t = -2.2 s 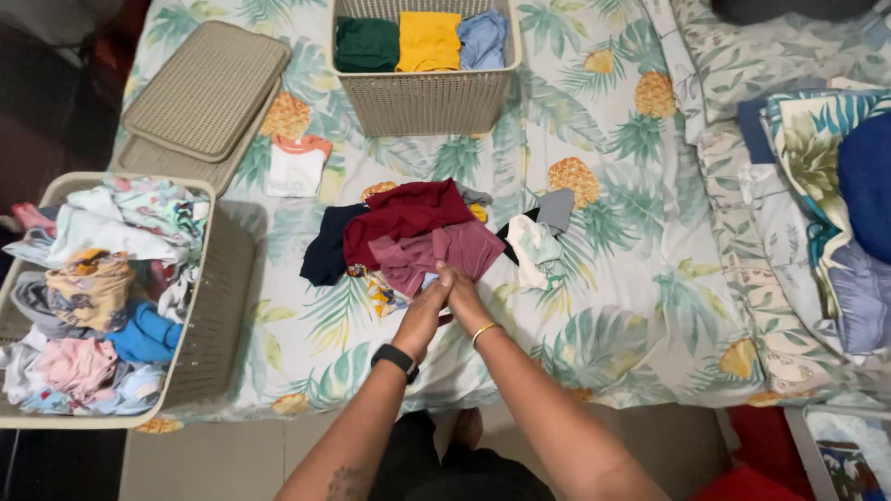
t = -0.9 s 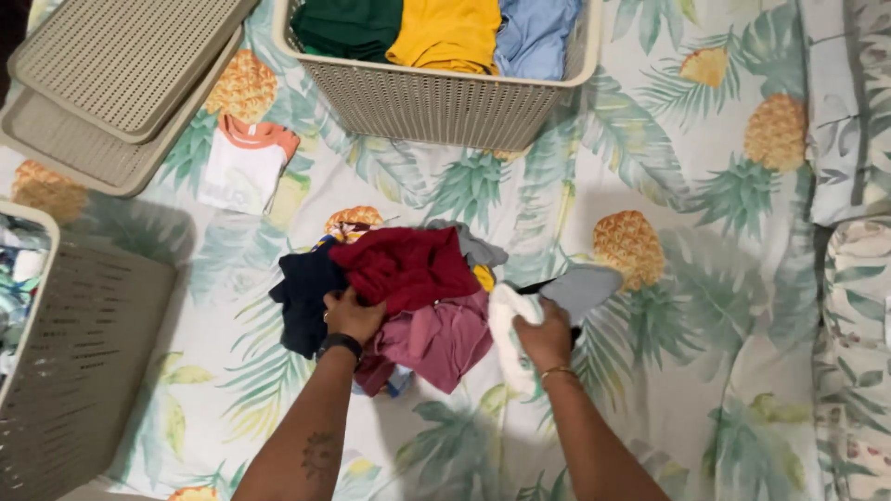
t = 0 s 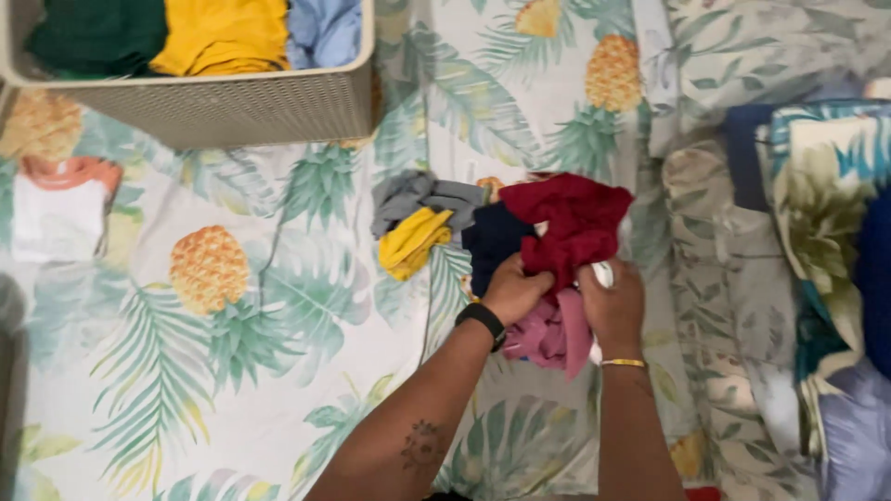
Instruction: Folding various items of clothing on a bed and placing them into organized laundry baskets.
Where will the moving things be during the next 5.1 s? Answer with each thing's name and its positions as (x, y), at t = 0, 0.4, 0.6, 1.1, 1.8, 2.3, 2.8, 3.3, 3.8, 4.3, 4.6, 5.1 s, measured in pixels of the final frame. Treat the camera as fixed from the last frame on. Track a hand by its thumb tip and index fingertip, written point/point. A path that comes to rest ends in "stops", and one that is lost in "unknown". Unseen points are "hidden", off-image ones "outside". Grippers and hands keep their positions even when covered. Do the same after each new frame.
maroon button-up shirt: (571, 220) (597, 243) (591, 243) (598, 241) (577, 260) (424, 359) (331, 385) (283, 388) (226, 396) (157, 388) (118, 366) (82, 411)
bunch of mixed unfolded clothes: (540, 285) (588, 273) stops
left hand: (549, 276)/(556, 261) (527, 296)/(516, 277) (521, 308)/(512, 280) (526, 309)/(520, 287) (446, 303)/(447, 289) (302, 414)/(316, 401) (193, 431)/(207, 416) (186, 400)/(118, 353) (84, 353)/(106, 341) (58, 360)/(97, 344) outside/(24, 345) outside
right hand: (584, 269)/(596, 268) (546, 322)/(556, 302) (554, 320)/(562, 301) (554, 302)/(562, 290) (485, 295)/(486, 280) (381, 381)/(368, 370) (328, 402)/(356, 354) (233, 301)/(228, 281) (269, 375)/(256, 312) (150, 439)/(195, 364) (177, 374)/(169, 339) (190, 388)/(197, 369)

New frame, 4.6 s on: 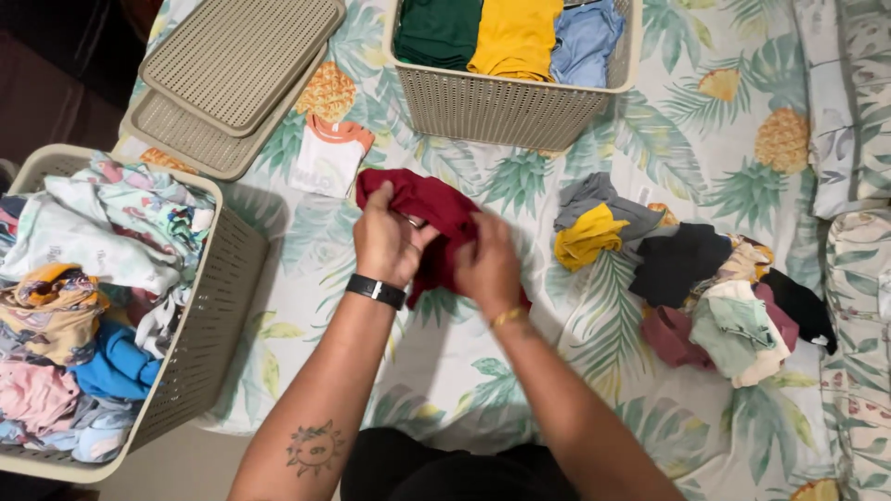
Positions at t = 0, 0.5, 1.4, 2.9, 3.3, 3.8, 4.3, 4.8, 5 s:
maroon button-up shirt: (434, 223) (401, 244) (457, 273) (459, 271) (459, 265) (457, 260) (462, 270) stops
left hand: (387, 184)/(407, 184) (339, 228)/(362, 217) (375, 254)/(359, 249) (381, 322)/(379, 314) (380, 306)/(385, 291) (379, 297)/(384, 291) (389, 315)/(386, 311) (373, 313)/(375, 307) (376, 304)/(375, 309)
right hand: (467, 242)/(476, 215) (437, 267)/(441, 257) (523, 245)/(537, 232) (533, 297)/(534, 287) (424, 312)/(427, 306) (426, 294)/(423, 289) (451, 345)/(456, 322) (523, 354)/(520, 347) (547, 284)/(545, 285)

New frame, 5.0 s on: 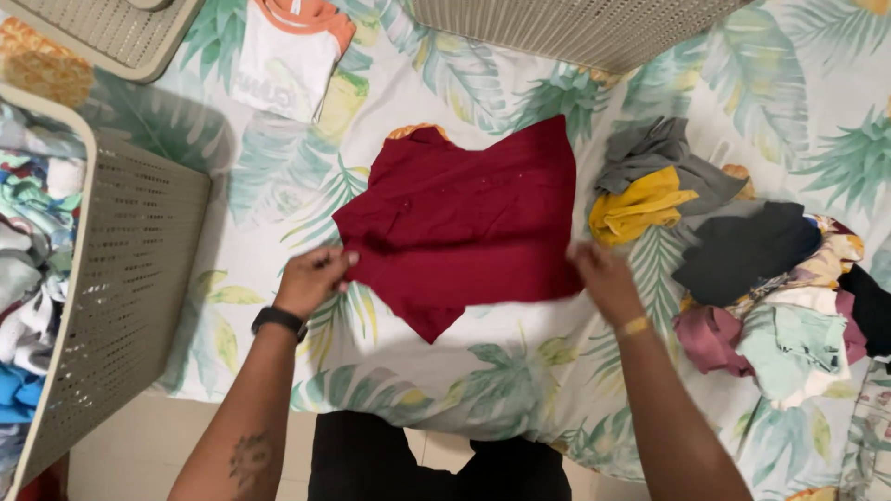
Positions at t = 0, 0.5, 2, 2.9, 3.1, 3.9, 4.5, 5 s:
maroon button-up shirt: (464, 225) (472, 217) (468, 231) (470, 231) (464, 235) (472, 249) (470, 232) (476, 244)
left hand: (354, 264)/(353, 269) (432, 314)/(422, 312) (375, 205)/(366, 231) (366, 210)/(367, 224) (346, 218)/(348, 220) (401, 184)/(370, 176) (392, 168)/(385, 159) (385, 222)/(390, 209)
right hand: (575, 255)/(571, 253) (556, 270)/(559, 264) (571, 190)/(566, 193) (567, 206)/(564, 205) (569, 208)/(566, 209) (572, 199)/(583, 180) (560, 167)/(567, 155) (568, 210)/(568, 197)

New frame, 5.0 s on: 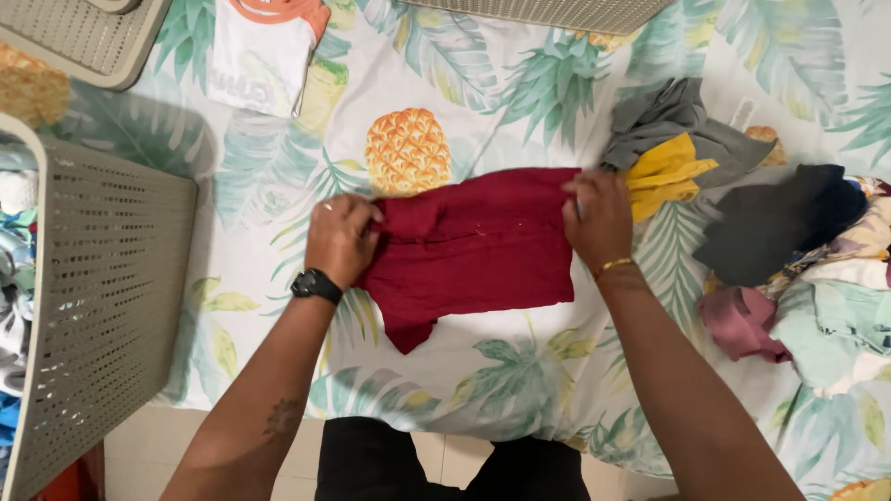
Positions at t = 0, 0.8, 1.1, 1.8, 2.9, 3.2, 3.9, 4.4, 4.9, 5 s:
maroon button-up shirt: (471, 248) (460, 263) (465, 262) (461, 229) (464, 235) (461, 235) (459, 244) (460, 247) (468, 238) (466, 240)
left hand: (372, 232)/(375, 219) (422, 263)/(387, 210) (421, 371)/(416, 344) (382, 257)/(384, 245) (389, 281)/(388, 257) (406, 286)/(391, 240) (415, 312)/(402, 268) (402, 278)/(377, 256) (388, 249)/(380, 221) (387, 253)/(378, 226)
right hand: (569, 203)/(568, 190) (523, 225)/(546, 185) (558, 326)/(557, 300) (574, 245)/(573, 242) (561, 250)/(568, 238) (556, 245)/(572, 235) (555, 243)/(571, 238) (489, 288)/(497, 263) (452, 260)/(463, 259) (456, 261)/(466, 263)

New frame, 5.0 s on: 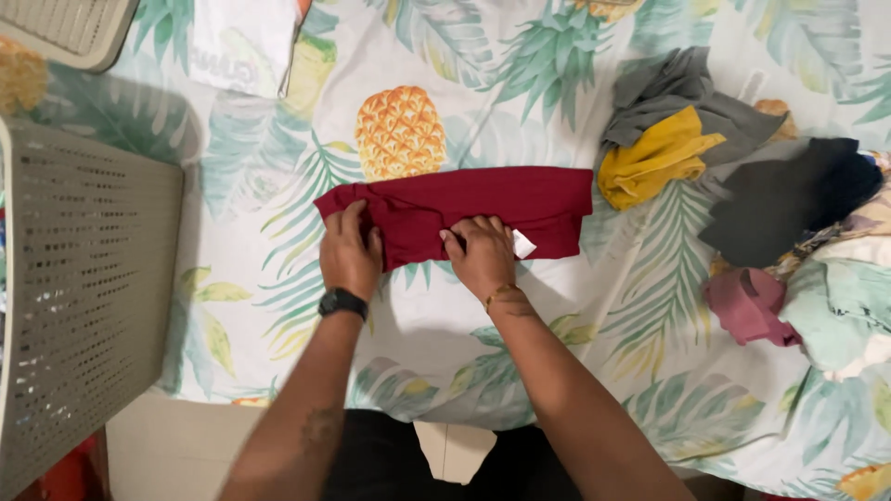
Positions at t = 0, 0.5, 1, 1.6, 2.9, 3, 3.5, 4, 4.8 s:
maroon button-up shirt: (455, 213) (449, 217) (445, 208) (388, 208) (389, 223) (386, 219) (326, 104) (213, 94) (253, 152)
yellow sleeveless top: (656, 157) (656, 157) (656, 157) (656, 157) (656, 157) (656, 157) (656, 157) (656, 157) (702, 149)
left hand: (374, 229)/(363, 202) (430, 270)/(411, 228) (398, 226)/(394, 221) (338, 202)/(346, 199) (359, 274)/(380, 270) (360, 263)/(381, 255) (312, 114)/(315, 85) (202, 113)/(207, 84) (354, 232)/(364, 232)
right hand: (447, 235)/(457, 237) (541, 210)/(569, 203) (524, 203)/(550, 188) (327, 248)/(336, 214) (433, 213)/(448, 202) (433, 222)/(432, 217) (439, 258)/(432, 258) (444, 259)/(434, 258) (669, 168)/(701, 179)

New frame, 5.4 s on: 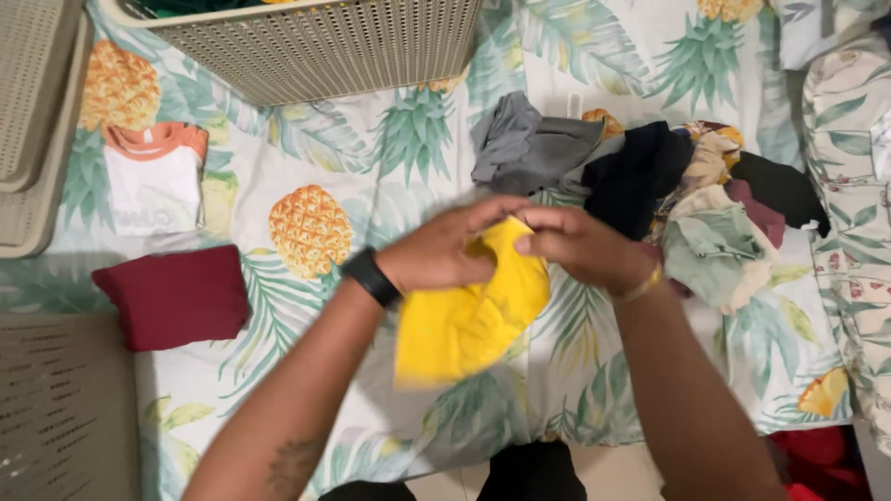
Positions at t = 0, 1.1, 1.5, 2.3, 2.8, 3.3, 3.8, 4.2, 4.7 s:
yellow sleeveless top: (473, 306) (345, 251) (342, 218) (390, 252) (390, 257) (384, 260) (389, 270) (387, 273) (388, 259)
left hand: (483, 256)/(521, 202) (290, 220)/(288, 208) (235, 195)/(235, 190) (298, 225)/(294, 217) (298, 225)/(294, 215) (290, 253)/(288, 245) (312, 288)/(309, 270) (341, 350)/(336, 327) (321, 314)/(317, 308)
right hand: (516, 245)/(499, 232) (443, 217)/(449, 212) (458, 179)/(455, 176) (467, 184)/(472, 179) (474, 190)/(473, 185) (481, 209)/(478, 201) (491, 226)/(480, 217) (484, 305)/(481, 284) (489, 268)/(489, 264)

